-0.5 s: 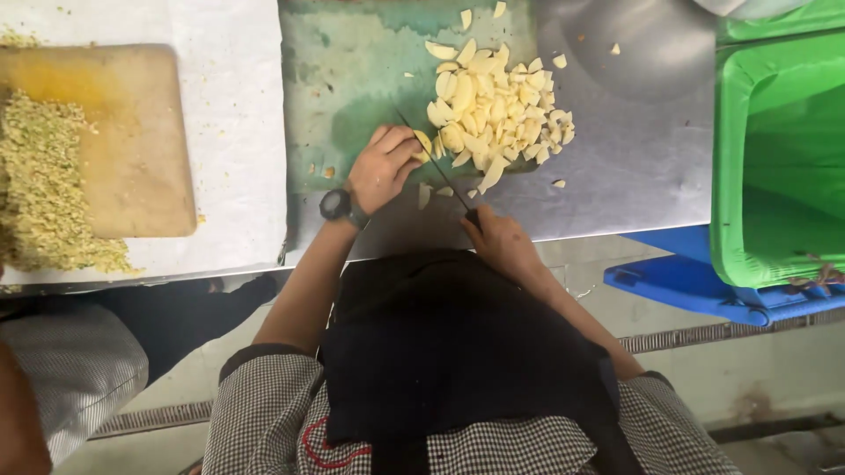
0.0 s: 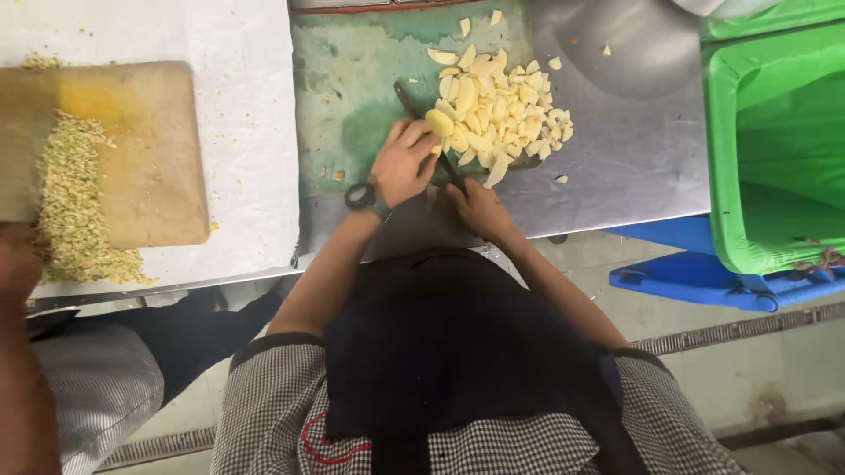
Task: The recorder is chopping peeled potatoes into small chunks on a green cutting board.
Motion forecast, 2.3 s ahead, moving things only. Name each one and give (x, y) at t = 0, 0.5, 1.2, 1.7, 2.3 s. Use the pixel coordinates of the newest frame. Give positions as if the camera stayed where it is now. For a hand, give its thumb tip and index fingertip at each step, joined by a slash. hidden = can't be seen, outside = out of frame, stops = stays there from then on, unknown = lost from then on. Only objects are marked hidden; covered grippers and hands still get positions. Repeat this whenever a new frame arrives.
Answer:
black-handled kitchen knife: (432, 137) (442, 163) (429, 146) (429, 146) (426, 139)
left hand: (431, 157)/(436, 140) (421, 164)/(425, 153) stops
right hand: (446, 188)/(464, 194) (465, 210)/(481, 207) (449, 197)/(469, 199) (448, 198)/(468, 198) (443, 194)/(465, 195)

